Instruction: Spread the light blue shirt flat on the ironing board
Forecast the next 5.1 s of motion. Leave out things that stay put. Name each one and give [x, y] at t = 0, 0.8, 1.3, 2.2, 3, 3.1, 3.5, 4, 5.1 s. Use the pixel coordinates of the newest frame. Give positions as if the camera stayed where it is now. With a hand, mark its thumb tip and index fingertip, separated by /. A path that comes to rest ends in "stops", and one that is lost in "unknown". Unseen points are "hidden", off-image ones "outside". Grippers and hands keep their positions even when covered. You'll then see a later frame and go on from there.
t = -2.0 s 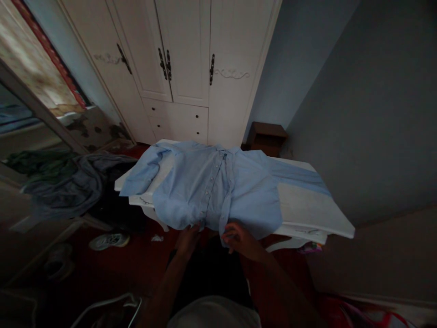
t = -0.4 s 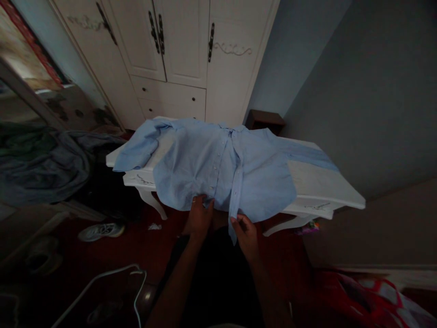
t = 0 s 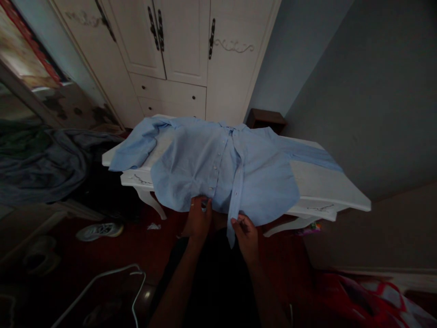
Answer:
left hand: [210, 200]/[207, 198] [211, 197]/[210, 197] [215, 220]/[213, 223] [223, 215]/[222, 217] [223, 214]/[226, 217] [223, 214]/[225, 216] [222, 212]/[223, 214] stops
right hand: [233, 219]/[232, 221] [234, 216]/[232, 219] [229, 220]/[225, 220] [228, 222]/[223, 214] stops

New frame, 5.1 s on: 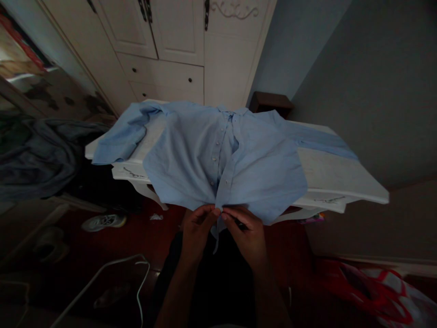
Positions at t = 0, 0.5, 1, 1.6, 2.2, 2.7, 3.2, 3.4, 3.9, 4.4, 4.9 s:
left hand: [220, 211]/[220, 210] [219, 211]/[220, 212] [219, 211]/[219, 212] [221, 212]/[222, 214] [219, 209]/[220, 213] [219, 210]/[221, 213] [219, 209]/[221, 212] [219, 210]/[220, 212] [209, 203]/[210, 206] [215, 209]/[215, 215] [212, 211]/[214, 216]
right hand: [225, 215]/[219, 210] [225, 215]/[220, 213] [224, 215]/[219, 213] [224, 213]/[218, 218] [224, 214]/[219, 215] [223, 212]/[219, 216] [224, 212]/[221, 218] [225, 212]/[223, 217] [238, 208]/[236, 214] [217, 213]/[214, 214] [229, 210]/[224, 208]

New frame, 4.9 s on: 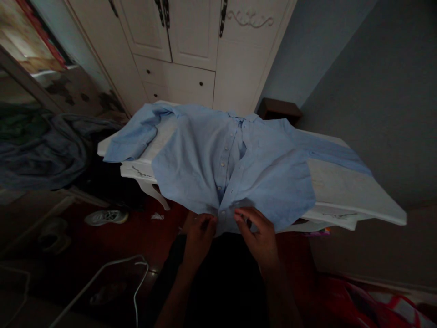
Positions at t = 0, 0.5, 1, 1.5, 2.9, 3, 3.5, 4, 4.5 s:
left hand: [218, 217]/[218, 223] [218, 189]/[218, 180] [220, 178]/[220, 182] [224, 178]/[224, 183] [229, 188]/[231, 185] [230, 188]/[233, 185] stops
right hand: [235, 218]/[230, 215] [251, 186]/[239, 174] [240, 179]/[232, 179] [237, 182]/[233, 182] [242, 186]/[237, 187] [244, 187]/[237, 187] [240, 191]/[234, 190] [238, 188]/[240, 188] [239, 188]/[242, 183]

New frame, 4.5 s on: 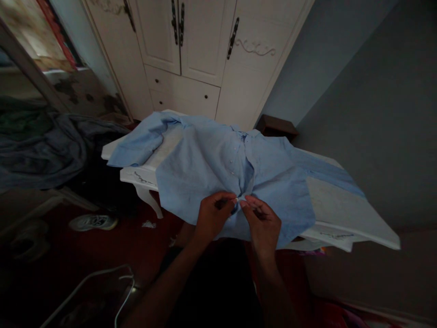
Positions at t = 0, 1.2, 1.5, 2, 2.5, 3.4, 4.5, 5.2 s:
right hand: [243, 202]/[245, 198] [241, 202]/[245, 190] [238, 203]/[244, 185] [241, 206]/[247, 188] [241, 206]/[237, 202] [238, 206]/[235, 204] [242, 202]/[236, 210] [242, 204]/[240, 210]

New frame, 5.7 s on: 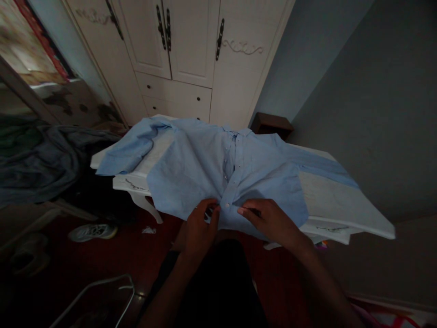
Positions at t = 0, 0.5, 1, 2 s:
left hand: [217, 208]/[216, 203] [164, 193]/[152, 193] [145, 193]/[141, 195] [223, 179]/[229, 182]
right hand: [238, 209]/[245, 221] [294, 227]/[292, 236] [302, 230]/[307, 246] [238, 178]/[226, 176]

